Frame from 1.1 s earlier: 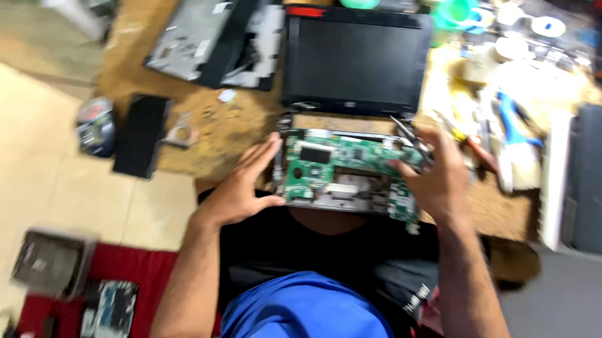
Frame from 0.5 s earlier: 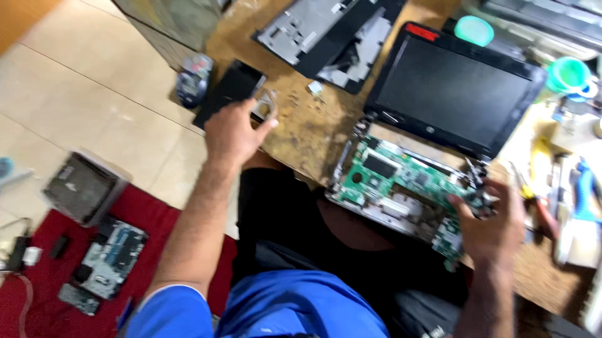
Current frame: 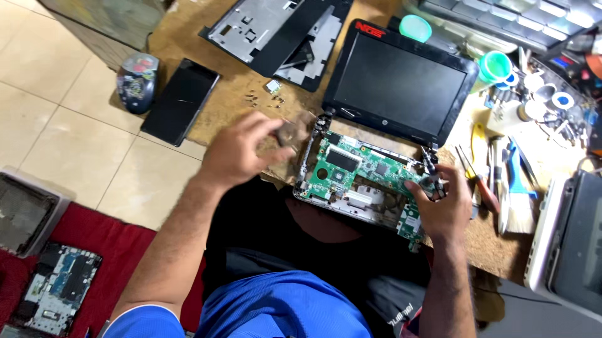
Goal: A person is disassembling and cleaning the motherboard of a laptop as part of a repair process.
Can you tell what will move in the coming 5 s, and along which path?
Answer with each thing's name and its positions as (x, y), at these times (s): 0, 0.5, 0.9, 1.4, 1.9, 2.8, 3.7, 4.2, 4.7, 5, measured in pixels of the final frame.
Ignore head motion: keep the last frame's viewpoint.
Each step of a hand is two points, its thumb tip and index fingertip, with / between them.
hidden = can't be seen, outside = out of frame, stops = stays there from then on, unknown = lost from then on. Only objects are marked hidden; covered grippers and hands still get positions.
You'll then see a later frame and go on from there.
metal heatsink with copper pipe: (292, 133) (329, 173) (331, 173) (332, 173) (332, 172) (335, 175) (327, 178) stops
small black and silver screwdriver: (432, 175) (436, 172) (438, 173) (437, 173) (440, 175) (437, 169) (386, 189) (378, 189) (354, 183) (361, 184)
left hand: (294, 155)/(282, 125) (321, 188)/(326, 160) (325, 190)/(328, 162) (325, 187)/(327, 163) (323, 185)/(327, 161) (338, 190)/(341, 175) stops
right hand: (410, 181)/(437, 165) (410, 180)/(440, 167) (408, 180)/(439, 168) (408, 181)/(437, 170) (410, 179)/(436, 169) (409, 181)/(436, 168) (381, 192)/(384, 186) (373, 193)/(375, 188) (355, 185)/(363, 188) (361, 186)/(350, 170)

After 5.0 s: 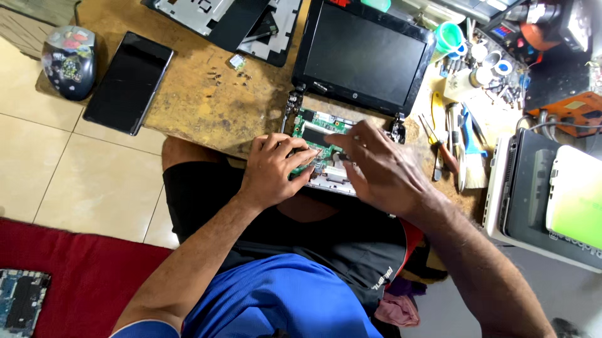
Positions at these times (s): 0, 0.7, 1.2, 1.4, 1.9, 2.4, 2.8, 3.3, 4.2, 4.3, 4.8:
small black and silver screwdriver: (341, 158) hidden hidden hidden (350, 154) (335, 145) (323, 142) hidden hidden hidden hidden
right hand: (341, 159)/(329, 145) (343, 165)/(345, 157) (342, 161)/(348, 161) (341, 158)/(342, 155) (343, 156)/(344, 154) (334, 144)/(335, 141) (325, 146)/(331, 142) (320, 146)/(309, 132) (318, 146)/(312, 129) (320, 139)/(324, 139) (325, 142)/(297, 123)

